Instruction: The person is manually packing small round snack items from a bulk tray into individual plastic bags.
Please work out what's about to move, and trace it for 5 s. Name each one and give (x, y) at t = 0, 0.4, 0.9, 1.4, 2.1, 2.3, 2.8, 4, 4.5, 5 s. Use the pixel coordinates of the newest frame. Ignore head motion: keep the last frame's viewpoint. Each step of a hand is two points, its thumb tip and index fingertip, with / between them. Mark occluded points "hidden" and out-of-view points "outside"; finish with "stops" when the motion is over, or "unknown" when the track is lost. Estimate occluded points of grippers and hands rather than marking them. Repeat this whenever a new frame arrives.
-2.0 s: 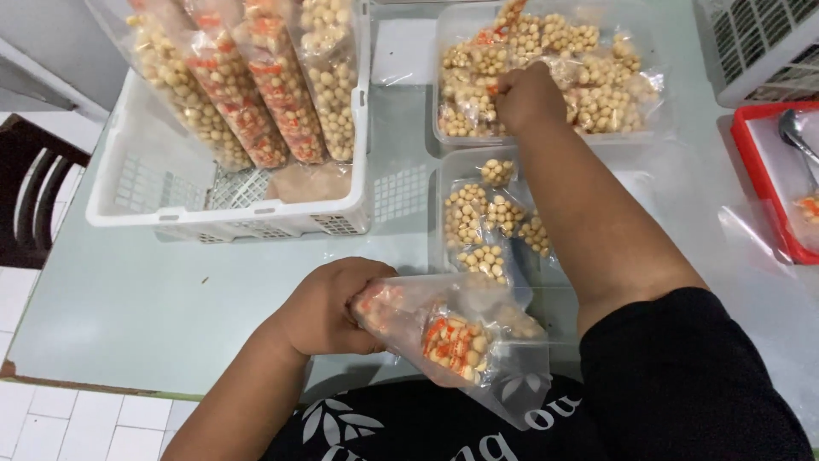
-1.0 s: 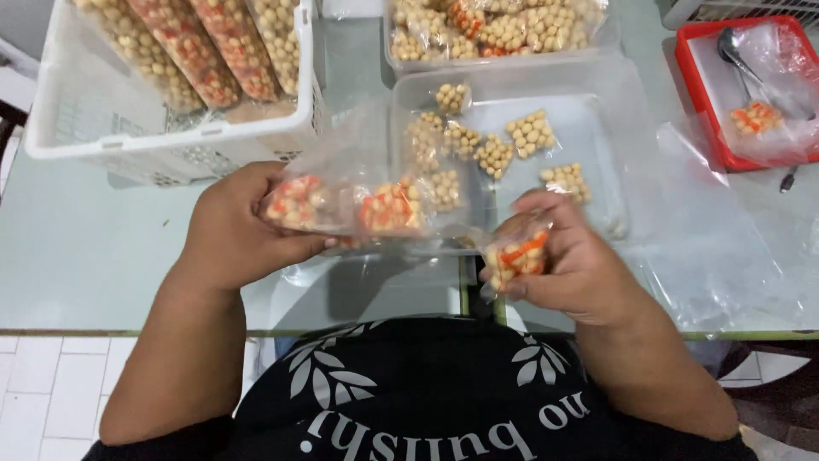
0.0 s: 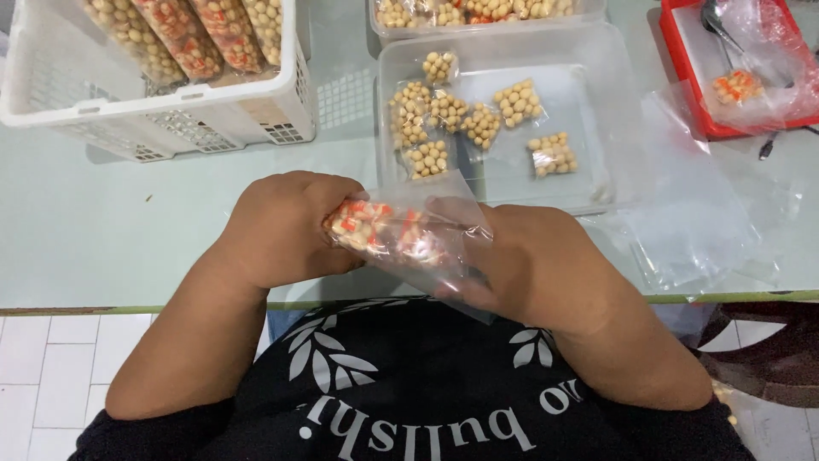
clear plastic bag of snack packets: (409, 241) (413, 245) (401, 240) (387, 222) (385, 181) (388, 180) (372, 165) (386, 179) (381, 173) (425, 206)
orange-printed snack packet: (425, 243) (415, 249) (407, 241) (400, 222) hidden hidden hidden hidden hidden hidden
orange-printed snack packet: outside outside outside outside outside outside outside (583, 54) (507, 106) (444, 175)
left hand: (354, 258)/(354, 215) (368, 268)/(368, 215) (358, 262)/(358, 209) (339, 245)/(335, 181) (343, 213)/(331, 156) (346, 214)/(332, 156) (331, 203)/(318, 153) (348, 227)/(327, 174) (337, 218)/(317, 165) (374, 235)/(366, 185)
right hand: (443, 286)/(431, 217) (445, 268)/(432, 224) (439, 287)/(428, 253) (491, 74)/(489, 57) (450, 5)/outside outside outside (614, 51)/(625, 18) (510, 173)/(499, 123) (475, 229)/(433, 161)

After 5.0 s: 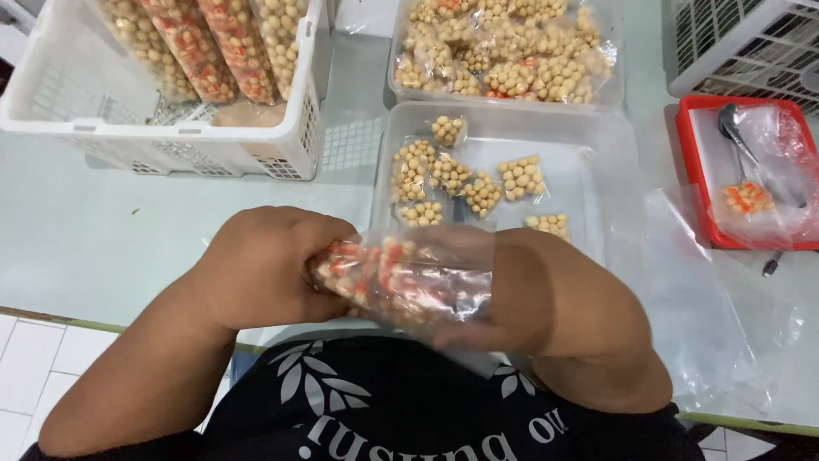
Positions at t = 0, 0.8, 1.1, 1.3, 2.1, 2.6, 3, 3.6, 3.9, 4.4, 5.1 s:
clear plastic bag of snack packets: (403, 284) (372, 280) (375, 282) (378, 280) (372, 280) (372, 279) (378, 284) (379, 279) (380, 276) (384, 272) (389, 282)
orange-printed snack packet: (416, 279) (380, 272) (383, 277) hidden hidden hidden hidden hidden hidden hidden hidden
plain snack packet: (521, 178) (521, 178) (527, 173) (532, 169) (545, 158) (509, 154) (518, 126) (584, 156) (562, 179) (556, 187) hidden
plain snack packet: (481, 193) (481, 193) (481, 193) (481, 193) (481, 193) (492, 160) (498, 145) (546, 168) stops
left hand: (345, 306)/(345, 253) (309, 299)/(316, 255) (328, 303)/(326, 257) (329, 299)/(330, 239) (318, 306)/(319, 256) (319, 304)/(322, 253) (320, 305)/(325, 256) (326, 304)/(329, 256) (333, 307)/(332, 249) (340, 298)/(340, 236) (339, 301)/(350, 245)
right hand: (443, 336)/(413, 250) (517, 251)/(496, 236) (492, 176)/(483, 159) (478, 193)/(469, 194) (534, 175)/(550, 127) (485, 175)/(503, 158) (502, 142)/(501, 121) (567, 167)/(576, 162) (574, 177)/(553, 168) (583, 190)/(559, 182) (595, 167)/(402, 273)

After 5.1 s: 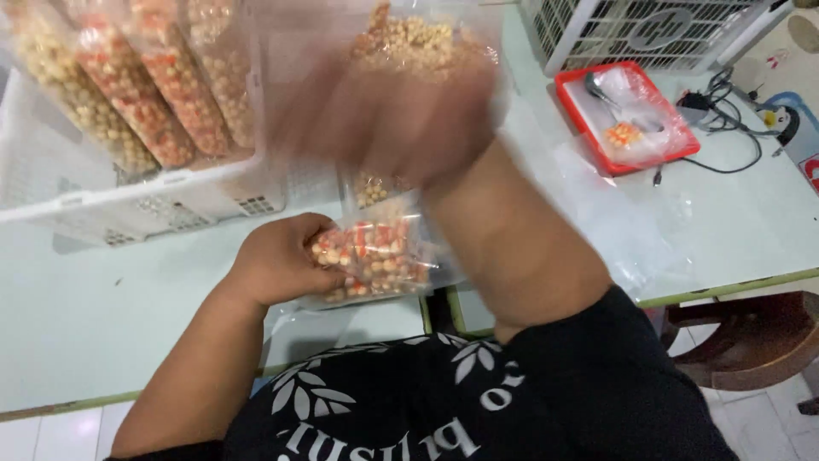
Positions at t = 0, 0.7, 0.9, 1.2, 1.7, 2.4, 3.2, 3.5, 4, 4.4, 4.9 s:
clear plastic bag of snack packets: (377, 254) (371, 249) (370, 247) (367, 247) (368, 246) (360, 245) (335, 186) (326, 218) (342, 225) (357, 227) (345, 202)
plain snack packet: (399, 170) (399, 170) (399, 170) (399, 170) (399, 170) (451, 122) (492, 140) (472, 221) stops
orange-printed snack packet: (379, 18) (379, 18) (379, 18) (379, 18) (379, 18) (379, 18) (379, 18) (379, 18) (379, 18) (382, 11) (387, 3)
left hand: (341, 277)/(336, 236) (341, 280)/(326, 229) (340, 282)/(323, 233) (342, 278)/(322, 230) (341, 278)/(323, 232) (322, 275)/(319, 235) (319, 229)/(289, 193) (306, 255)/(285, 220) (309, 262)/(299, 218) (310, 250)/(299, 212) (316, 238)/(299, 212)
right hand: (488, 72)/(393, 187) (475, 131)/(459, 116) (460, 147)/(460, 129) (434, 203)/(431, 192) (429, 200)/(431, 199) (443, 137)/(442, 111) (484, 143)/(484, 136) (474, 173)/(474, 149) (409, 57)/(414, 56) (401, 48)/(360, 14) (394, 7)/(387, 5)

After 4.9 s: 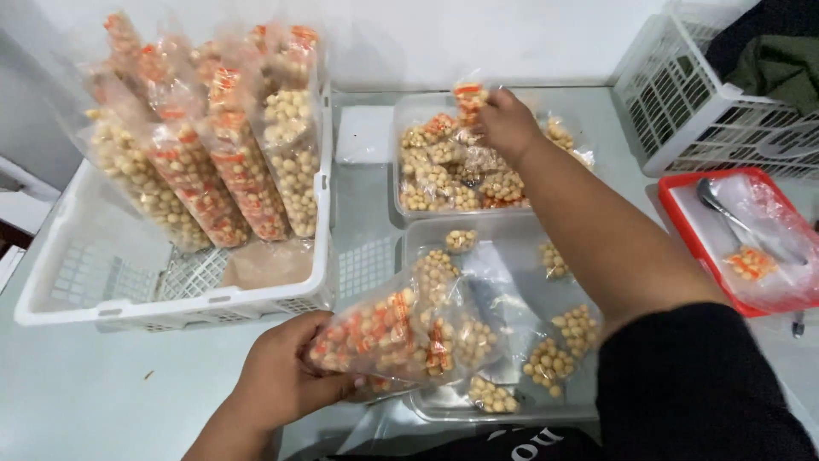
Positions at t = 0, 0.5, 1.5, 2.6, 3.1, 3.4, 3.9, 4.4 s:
clear plastic bag of snack packets: (399, 336) (390, 342) outside outside outside outside outside outside
orange-printed snack packet: (471, 102) (617, 298) outside outside outside outside outside outside
left hand: (360, 381)/(344, 343) (359, 396)/(333, 337) outside/(367, 460) outside outside/(346, 459) outside/(343, 456) outside outside/(323, 408)
right hand: (479, 108)/(470, 102) (626, 298)/(625, 287) outside outside outside outside outside outside

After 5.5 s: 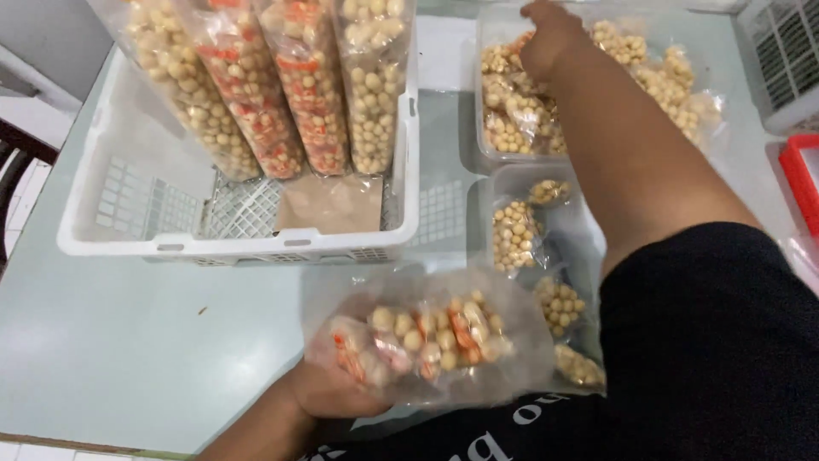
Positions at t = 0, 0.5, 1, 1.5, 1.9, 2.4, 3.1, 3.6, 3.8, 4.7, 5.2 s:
clear plastic bag of snack packets: (429, 339) (440, 336) (445, 336) (458, 336) (434, 307) (447, 312) (452, 302) (400, 282) (386, 305) (377, 303) (403, 287)
orange-printed snack packet: (435, 333) (450, 334) (455, 341) (461, 344) hidden hidden hidden hidden hidden hidden hidden
orange-printed snack packet: (522, 49) (619, 26) (679, 269) (533, 400) (447, 382) (466, 359) (489, 276) (417, 265) (405, 303) (392, 300) (420, 284)
left hand: (425, 391)/(459, 316) (414, 348)/(427, 274) (408, 394)/(421, 383) (409, 381)/(398, 321) (412, 369)/(395, 297) (415, 369)/(402, 294) (408, 359)/(397, 292) (410, 371)/(387, 332) (403, 360)/(395, 317) (415, 339)/(421, 294) (413, 366)/(401, 330)
right hand: (532, 51)/(527, 8) outside (638, 312)/(651, 219) (579, 432)/(549, 368) (500, 395)/(535, 415) (507, 364)/(524, 372) outside/(663, 380) outside/(716, 408) (661, 437)/(700, 393) (704, 439)/(709, 421) (679, 422)/(693, 413)

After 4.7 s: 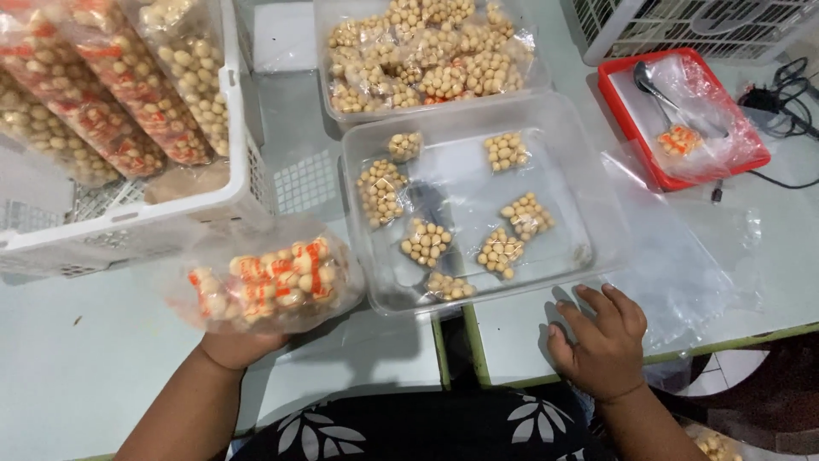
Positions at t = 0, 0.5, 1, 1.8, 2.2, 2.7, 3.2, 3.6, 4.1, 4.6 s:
clear plastic bag of snack packets: (266, 279) (290, 260) (306, 254) (337, 261) (338, 251) (330, 253) (326, 264) (317, 271) (300, 286) (302, 287)
orange-printed snack packet: (282, 274) (306, 254) (320, 250) (347, 259) (350, 246) (348, 237) hidden hidden hidden hidden
orange-printed snack packet: (444, 82) (444, 82) (444, 82) (444, 82) (466, 29) (452, 162) (256, 292) (241, 313) (281, 294) (350, 235)
left hand: (314, 307)/(307, 263) (315, 331)/(297, 301) (315, 324)/(294, 273) (310, 323)/(301, 289) (315, 316)/(305, 282) (309, 324)/(302, 270) (306, 327)/(294, 269) (303, 328)/(292, 262) stops
right hand: (558, 325)/(560, 310) (544, 319)/(556, 310) (486, 149)/(488, 124) (464, 84)/(464, 74) (454, 35)/(480, 6) (456, 167)/(477, 76) (239, 269)/(296, 288) (231, 331)/(280, 317) (318, 332)/(311, 278) (351, 340)/(305, 274)

